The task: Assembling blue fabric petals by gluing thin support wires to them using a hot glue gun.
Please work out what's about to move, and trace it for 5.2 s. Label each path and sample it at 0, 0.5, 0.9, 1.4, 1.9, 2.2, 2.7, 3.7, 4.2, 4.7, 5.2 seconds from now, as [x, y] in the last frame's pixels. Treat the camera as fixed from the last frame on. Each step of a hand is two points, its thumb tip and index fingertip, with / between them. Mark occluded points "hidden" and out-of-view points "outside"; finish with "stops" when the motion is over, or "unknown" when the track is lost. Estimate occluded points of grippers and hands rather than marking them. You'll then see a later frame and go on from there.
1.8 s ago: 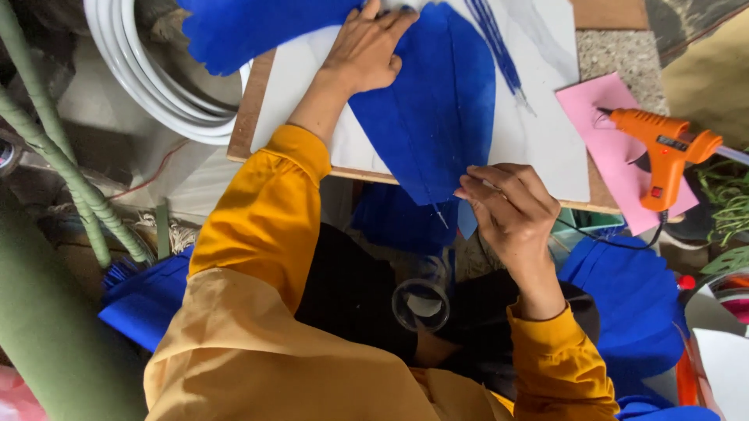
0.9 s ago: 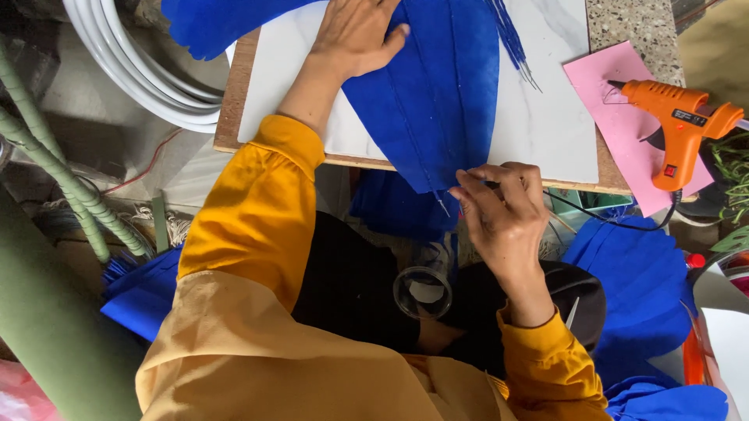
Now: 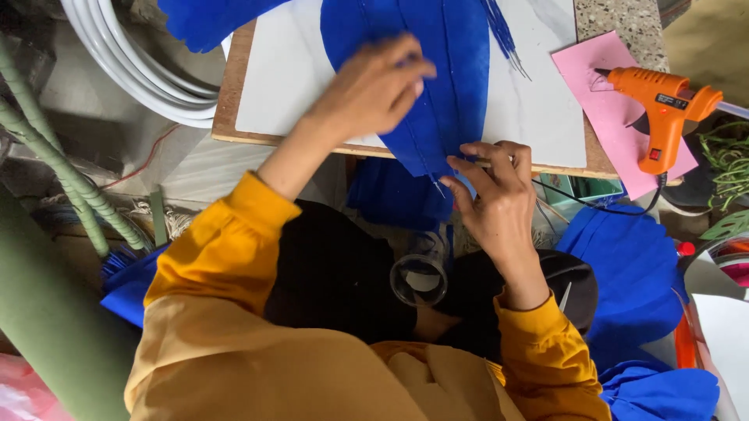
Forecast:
blue fabric petal with wire ribs: [421, 58] [420, 62] [419, 63] [420, 61] [420, 50] [423, 48] [433, 93] [433, 85] [428, 75] [429, 76] [425, 85]
left hand: [416, 76]/[427, 65] [413, 126]/[425, 92] [414, 125]/[427, 90] [415, 124]/[428, 89] [420, 121]/[430, 85] [421, 124]/[431, 85] [427, 157]/[445, 98] [374, 65]/[371, 25] [366, 59]/[377, 22] [372, 60]/[380, 42] [371, 61]/[375, 35]
right hand: [444, 176]/[451, 160] [443, 179]/[458, 166] [453, 178]/[455, 169] [449, 178]/[453, 171] [439, 160]/[448, 133] [438, 153]/[450, 129] [509, 226]/[514, 195] [384, 166]/[430, 98] [381, 157]/[431, 89] [382, 152]/[431, 86] [458, 71]/[457, 34]

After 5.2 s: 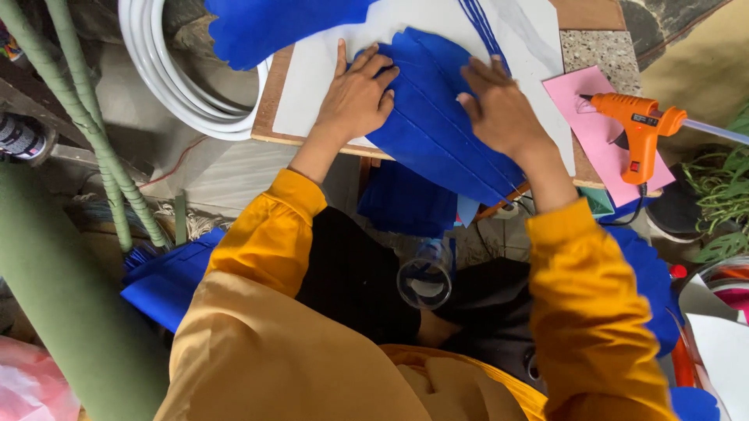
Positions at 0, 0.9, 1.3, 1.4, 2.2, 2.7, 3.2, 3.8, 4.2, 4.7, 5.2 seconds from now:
blue fabric petal with wire ribs: [435, 111] [427, 118] [428, 116] [429, 111] [433, 108] [467, 134] [455, 134] [415, 189] [432, 198] [450, 214] [446, 219]
left hand: [390, 91]/[394, 71] [397, 95]/[398, 71] [400, 101]/[394, 69] [398, 100]/[393, 68] [393, 76]/[387, 34] [223, 133]/[201, 98] [314, 198]/[325, 177] [329, 197]/[368, 175] [319, 184]/[379, 167] [383, 193]/[379, 182] [385, 191]/[382, 187]
right hand: [464, 99]/[463, 70] [416, 90]/[422, 52] [442, 129]/[446, 86] [441, 129]/[445, 85] [478, 187]/[465, 141] [545, 214]/[541, 165] [514, 217]/[500, 220] [466, 287]/[442, 272] [449, 301]/[450, 278] [453, 305]/[455, 288] [452, 307]/[451, 293]

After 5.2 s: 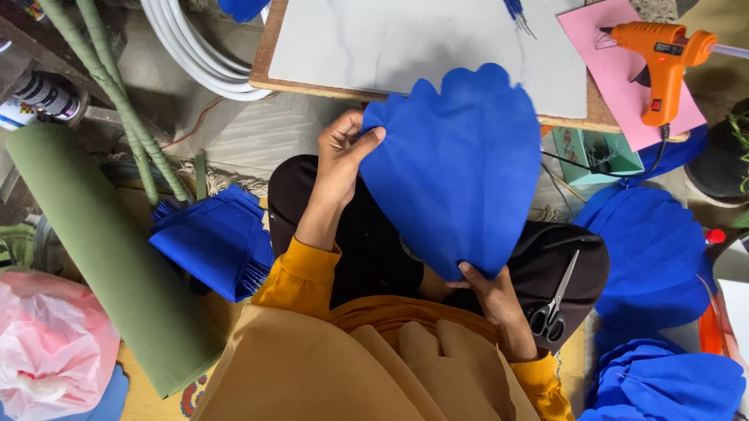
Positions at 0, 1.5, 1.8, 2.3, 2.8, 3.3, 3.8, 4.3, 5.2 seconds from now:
blue fabric petal with wire ribs: [454, 166] outside [668, 249] [661, 249] stops
stack of blue fabric petals: [242, 8] [242, 8] [242, 8] [242, 8] [242, 8] [242, 8] [242, 8] [242, 8] outside
left hand: [385, 131]/[382, 127] [231, 189]/[230, 192] [224, 190]/[234, 209] [243, 189]/[240, 192] [318, 192]/[306, 186] [444, 246]/[430, 213] [357, 193]/[341, 164] outside unknown
right hand: [464, 263]/[464, 250] outside [618, 282]/[613, 278] [627, 306]/[617, 303] [647, 291]/[657, 283] [435, 255]/[427, 238] [555, 245]/[550, 240] [503, 223]/[524, 199] [475, 228]/[479, 217]

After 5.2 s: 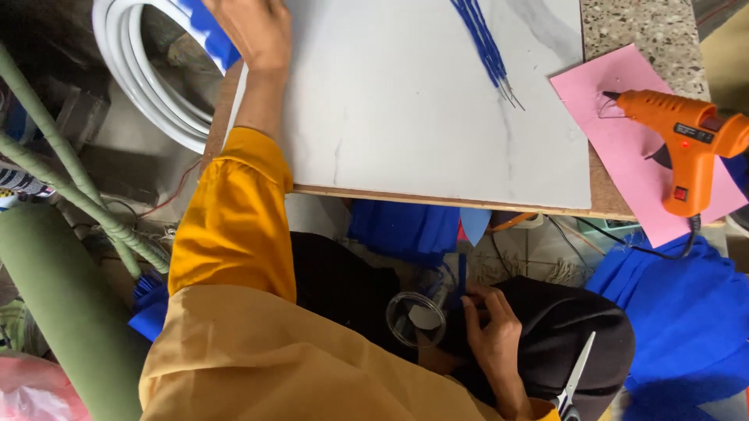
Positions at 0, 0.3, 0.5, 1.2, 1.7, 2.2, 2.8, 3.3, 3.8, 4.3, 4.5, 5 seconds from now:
blue scalloped fabric petal: hidden [362, 1] [331, 3] outside [358, 112] [369, 135] stops
stack of blue fabric petals: [227, 28] [249, 7] [354, 13] [318, 18] stops
right hand: [466, 302]/[469, 288] [457, 302]/[461, 287] [458, 304]/[461, 289] [459, 303]/[462, 286] [454, 307]/[457, 290] [459, 307]/[461, 290] [479, 351]/[480, 341] [450, 349]/[455, 353] [456, 362]/[456, 358] [434, 370]/[437, 365] [438, 377]/[435, 375] [441, 404]/[439, 409]

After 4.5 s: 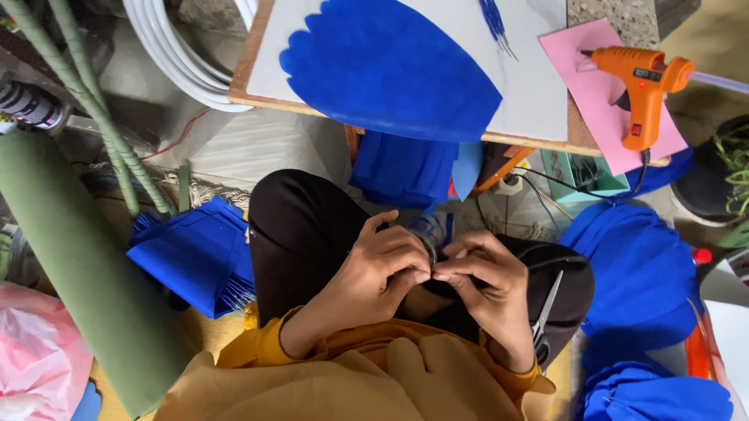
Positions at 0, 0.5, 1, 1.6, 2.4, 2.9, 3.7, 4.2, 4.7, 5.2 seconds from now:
blue scalloped fabric petal: [386, 70] [386, 70] [386, 70] [386, 70] [386, 70] [386, 70] [389, 59] [373, 57] stops
left hand: [421, 275]/[421, 282] [439, 284]/[435, 283] [405, 126]/[393, 131] [393, 11]/outside [390, 5]/outside outside [453, 128]/[431, 82] [365, 146]/[384, 75] [289, 126]/[346, 90] [347, 121]/[369, 101]
right hand: [437, 273]/[436, 267] [440, 280]/[440, 279] [537, 252]/[533, 255] [505, 239]/[511, 246] [496, 238]/[507, 251] [501, 241]/[510, 237] outside [493, 37]/[497, 29] [511, 27]/[520, 27] [528, 10]/[526, 11]

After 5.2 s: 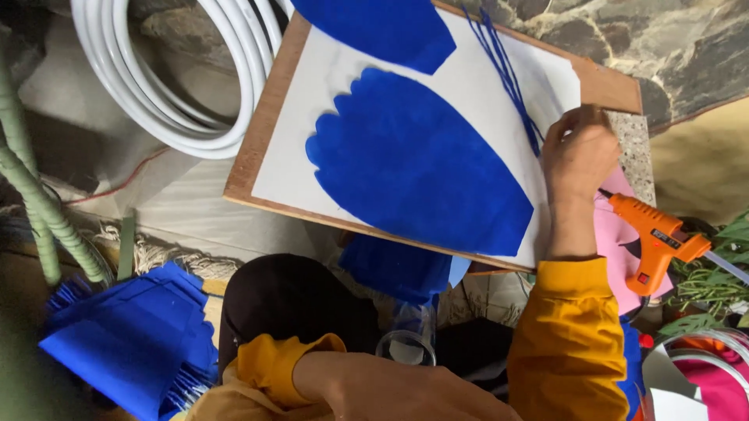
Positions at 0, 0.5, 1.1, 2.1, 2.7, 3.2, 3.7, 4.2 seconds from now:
blue scalloped fabric petal: [415, 161] [415, 161] [415, 161] [420, 163] [421, 161] [425, 172] [434, 171] [441, 177]
thin blue support wire: hidden [589, 111] [546, 154] [427, 200] [422, 200] [428, 203] [439, 211] [438, 216]
orange hot glue gun: [658, 236] [658, 236] [658, 236] [658, 236] [658, 236] [658, 236] [658, 236] [675, 238]
left hand: [365, 207]/[394, 188] [435, 381]/[481, 322] outside/[566, 390] [442, 231]/[408, 183] [438, 224]/[397, 178] [438, 215]/[395, 179] [438, 220]/[399, 181] [429, 223]/[405, 178]
right hand: [572, 124]/[571, 125] [614, 95]/[600, 91] [551, 153]/[550, 138] [500, 243]/[490, 226] [505, 257]/[483, 234] [557, 271]/[552, 246] [578, 296]/[575, 277] [658, 261]/[690, 253]

